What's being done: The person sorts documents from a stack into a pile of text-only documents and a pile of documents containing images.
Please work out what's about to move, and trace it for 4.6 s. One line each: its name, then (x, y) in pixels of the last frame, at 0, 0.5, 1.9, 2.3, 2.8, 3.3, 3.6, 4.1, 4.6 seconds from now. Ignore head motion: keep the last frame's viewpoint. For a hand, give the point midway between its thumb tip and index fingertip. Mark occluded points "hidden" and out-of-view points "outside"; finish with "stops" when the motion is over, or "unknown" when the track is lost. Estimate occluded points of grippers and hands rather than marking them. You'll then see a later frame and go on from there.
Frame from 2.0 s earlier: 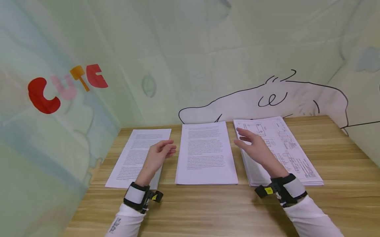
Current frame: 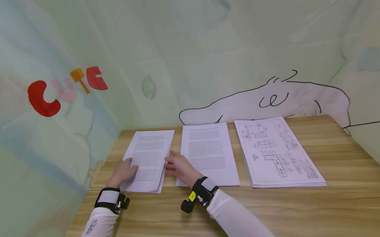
bundle of printed text pages: (147, 159) (148, 160) (162, 148) (178, 140) (204, 139) (211, 143) (210, 147) (209, 150) (208, 153)
left hand: (138, 162) (140, 163) (141, 151) (164, 143) (188, 138) (196, 146) (194, 149) (190, 152) (187, 149)
right hand: (172, 155) (171, 154) (185, 148) (201, 141) (230, 134) (235, 138) (236, 140) (236, 143) (232, 147)

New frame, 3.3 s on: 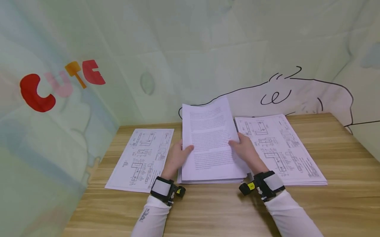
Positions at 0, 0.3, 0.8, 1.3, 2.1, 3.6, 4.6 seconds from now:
bundle of printed text pages: (211, 140) (210, 145) (209, 148) stops
left hand: (196, 143) (193, 146) (190, 149) (187, 146) (161, 147) (141, 160) (140, 151)
right hand: (236, 136) (236, 138) (236, 141) (232, 145) (222, 140) (174, 163) (176, 147)

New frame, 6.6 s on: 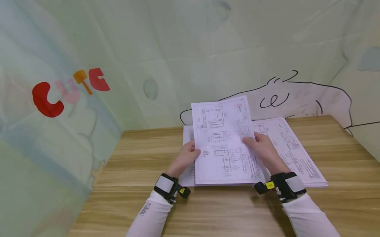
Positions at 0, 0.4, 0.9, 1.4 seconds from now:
technical drawing sheet: (226, 142) (246, 138) (271, 142) (273, 149)
left hand: (206, 144) (226, 143) (248, 148) (251, 156)
right hand: (248, 135) (273, 133) (302, 134) (305, 142)

